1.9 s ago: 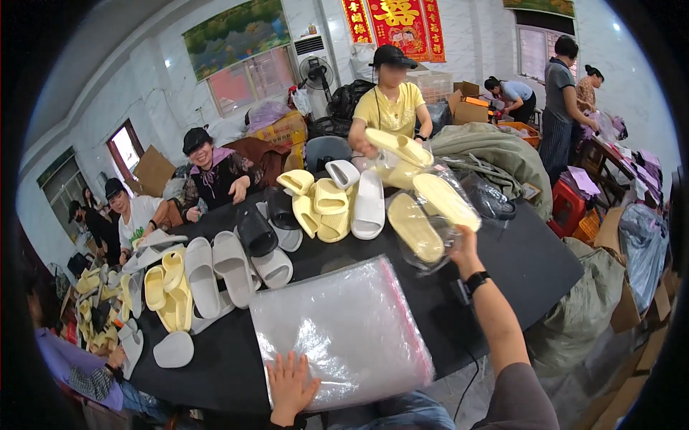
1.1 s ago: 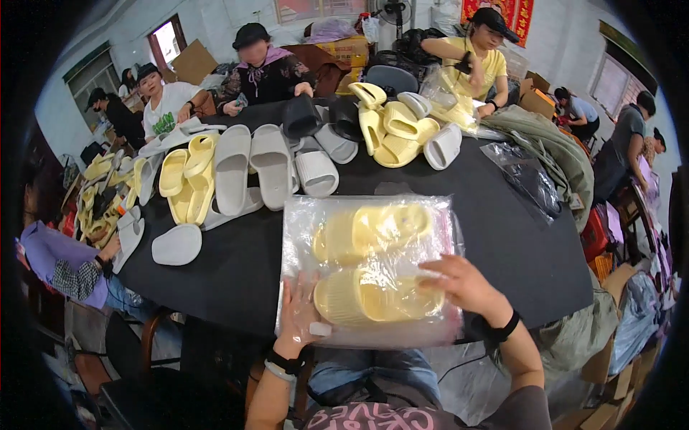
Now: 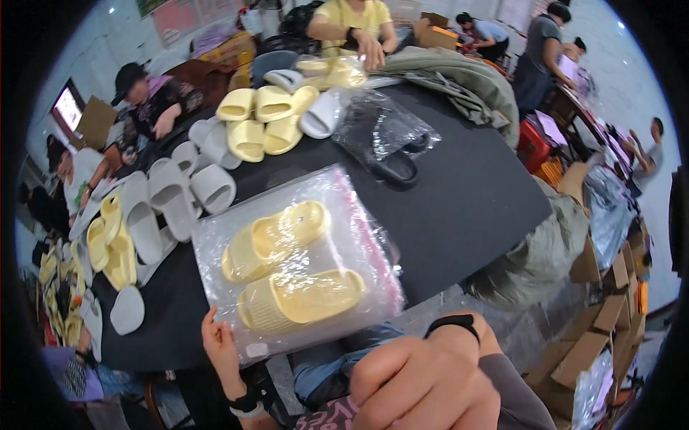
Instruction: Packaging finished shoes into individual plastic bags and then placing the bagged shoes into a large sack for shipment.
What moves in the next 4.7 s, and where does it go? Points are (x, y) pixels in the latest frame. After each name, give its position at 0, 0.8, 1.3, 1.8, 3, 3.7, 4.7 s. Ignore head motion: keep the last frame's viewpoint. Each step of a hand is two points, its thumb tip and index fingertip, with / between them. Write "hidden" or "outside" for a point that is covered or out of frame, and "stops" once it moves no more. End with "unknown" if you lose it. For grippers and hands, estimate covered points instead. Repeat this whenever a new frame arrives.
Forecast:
pair of yellow slippers: (289, 269) (289, 269) (289, 269) (279, 271) (279, 265) (277, 267) (273, 278)
clear plastic bag: (299, 269) (289, 275) (284, 277) (282, 273) stops
left hand: (222, 327)/(212, 311) (217, 332)/(205, 313) (219, 281)/(210, 259) (211, 253)/(206, 235) (204, 249)/(200, 233) (216, 298)/(207, 284) (238, 315)/(224, 296)
right hand: outside (372, 412)/(360, 393) (348, 287)/(341, 264) (361, 285)/(362, 281) (372, 257)/(362, 268) (376, 299)/(372, 297) (378, 264)/(367, 259)

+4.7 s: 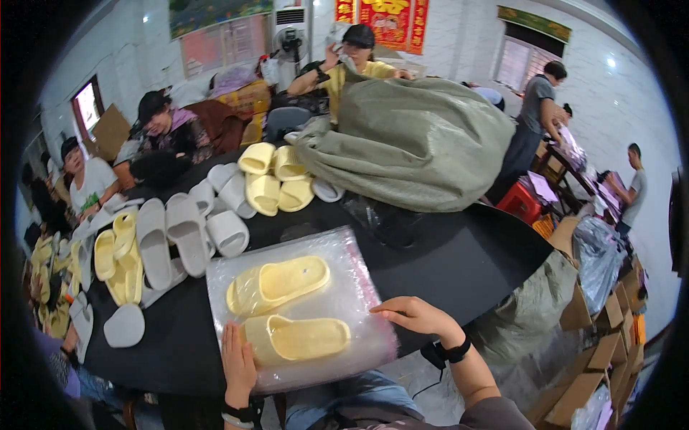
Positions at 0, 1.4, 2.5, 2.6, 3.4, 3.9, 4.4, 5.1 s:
large green woven sack: (415, 142) (414, 129) (481, 197) (479, 195) (359, 173) (404, 165) (441, 125) (434, 128)
left hand: (247, 346)/(236, 327) (248, 342)/(241, 323) (450, 265)/(458, 179) (489, 258)/(495, 173) (214, 134)/(200, 112) (205, 171)/(213, 138) (246, 35)/(264, 34) (184, 2)/outside
right hand: (386, 313)/(376, 308) (491, 129)/(488, 133) (344, 273)/(337, 267) (342, 275)/(333, 268) (461, 259)/(462, 238) (453, 228)/(454, 208) (532, 166)/(534, 163) (401, 205)/(411, 157)

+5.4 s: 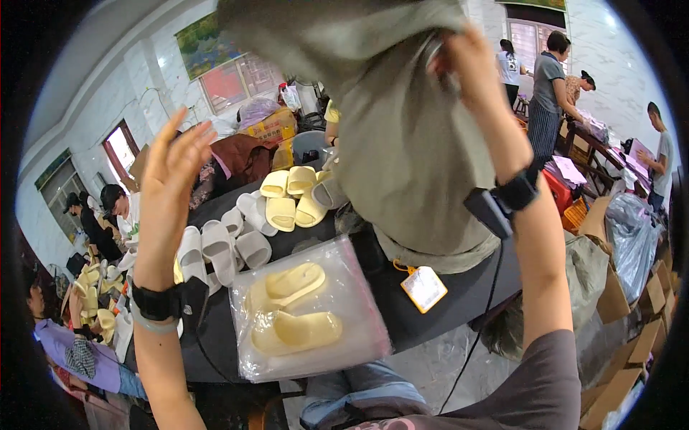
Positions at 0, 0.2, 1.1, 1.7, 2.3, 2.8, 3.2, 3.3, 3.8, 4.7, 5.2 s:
large green woven sack: (415, 134) (419, 137) (414, 148) (431, 127) (490, 129) (529, 194) (518, 204) (537, 211) (575, 219) (561, 256) (585, 288)
bagged pair of yellow slippers: hidden hidden hidden hidden (385, 207) (413, 216) (401, 229) (412, 231) (398, 238) (400, 252) (392, 257)
left hand: (189, 147)/(188, 115) (244, 203)/(238, 164) (394, 226)/(380, 206) (413, 269)/(369, 231) (433, 262)/(374, 219) (417, 281)/(371, 237) (405, 290)/(356, 251) (403, 302)/(368, 253) (402, 291)/(384, 251) (393, 294)/(362, 240) (407, 329)/(388, 265)
right hand: (442, 45)/(432, 42) (484, 29)/(472, 16) (424, 205)/(435, 164) (507, 50)/(504, 49) (624, 156)/(621, 143) (579, 278)/(578, 268) (562, 302)/(564, 290) (570, 300)/(569, 291) (570, 322)/(572, 317) (560, 322)/(560, 317) (613, 353)/(620, 344)

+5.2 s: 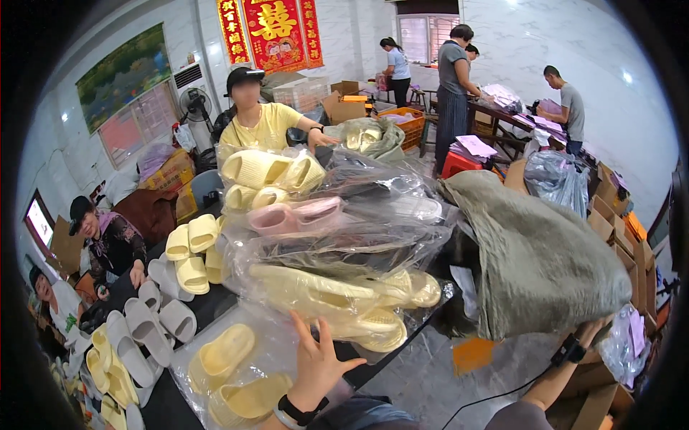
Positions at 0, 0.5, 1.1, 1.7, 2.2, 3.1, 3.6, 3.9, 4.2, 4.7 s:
large green woven sack: (533, 258) (522, 274) (494, 274) (522, 240) (523, 144) (364, 128) (444, 113) (477, 159) (537, 181) (518, 348)
bagged pair of grey slippers: hidden hidden hidden hidden hidden (274, 269) (279, 310) (305, 337) (308, 337) (296, 337)
bagged pair of yellow slippers: (323, 299) (336, 273) (321, 263) (328, 297) (308, 336) (328, 308) hidden hidden hidden hidden
left hand: (364, 363)/(321, 312) (364, 328)/(335, 285) (362, 314)/(331, 270) (350, 354)/(319, 317) (340, 385)/(326, 356) (340, 333)/(325, 321) (331, 401)/(307, 381) (376, 402)/(384, 359) (381, 404)/(385, 361) (372, 408)/(370, 362)
right hand: (584, 305)/(589, 293) (552, 367)/(553, 358) (534, 377)/(524, 366) (567, 226)/(558, 216) (546, 37)/(540, 23) (434, 47)/(434, 4) outside (517, 63)/(525, 39) (622, 126)/(622, 108) (561, 412)/(558, 408)

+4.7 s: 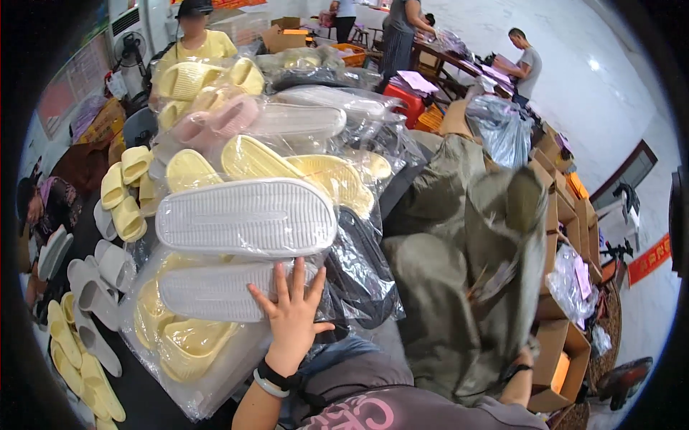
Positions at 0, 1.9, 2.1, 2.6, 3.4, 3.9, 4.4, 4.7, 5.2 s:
bagged pair of grey slippers: (242, 249) (204, 194) (201, 190) (173, 181) (92, 364) (121, 293) (240, 123) (284, 87) (266, 97)
left hand: (332, 329)/(324, 273) (263, 218)/(255, 184) (249, 199)/(240, 170) (204, 217)/(175, 188) (113, 393)/(100, 381) (182, 343)/(161, 315) (199, 344)/(156, 328) (192, 361)/(165, 351) (198, 370)/(177, 360)
right hand: (520, 342)/(516, 338) (329, 155)/(323, 158) (345, 189)/(324, 163) (285, 151)/(295, 124) (331, 186)/(342, 139) (238, 278)/(219, 266) unknown

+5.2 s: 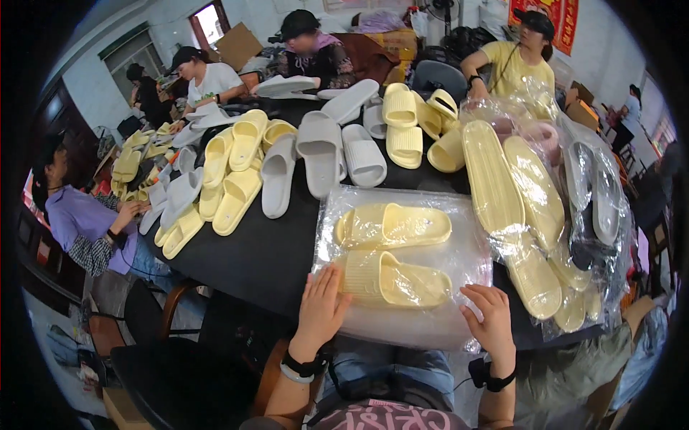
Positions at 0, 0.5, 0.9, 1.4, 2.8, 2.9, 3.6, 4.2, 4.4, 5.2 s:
pair of yellow slippers: (392, 253) (392, 253) (392, 253) (386, 260) (355, 305) (366, 298) (427, 277) (430, 275) (430, 275) (222, 223)
clear plastic bag: (401, 263) (405, 268) (407, 265) (388, 265) (436, 265) stops
left hand: (349, 297)/(338, 270) (333, 301)/(321, 274) (344, 286)/(332, 257) (353, 278)/(343, 254) (362, 296)/(358, 269) (361, 295)/(360, 271) (370, 302)/(352, 261) (425, 307)/(428, 276) (432, 292)/(431, 264) (229, 220)/(225, 217)
right hand: (465, 309)/(467, 290) (462, 332)/(462, 328) (482, 310)/(464, 307) (409, 287)/(401, 275) (382, 332)/(375, 309) (379, 320)/(374, 298) (427, 285)/(427, 270) (462, 299)/(473, 276) (458, 303)/(470, 279) (453, 308)/(467, 283)

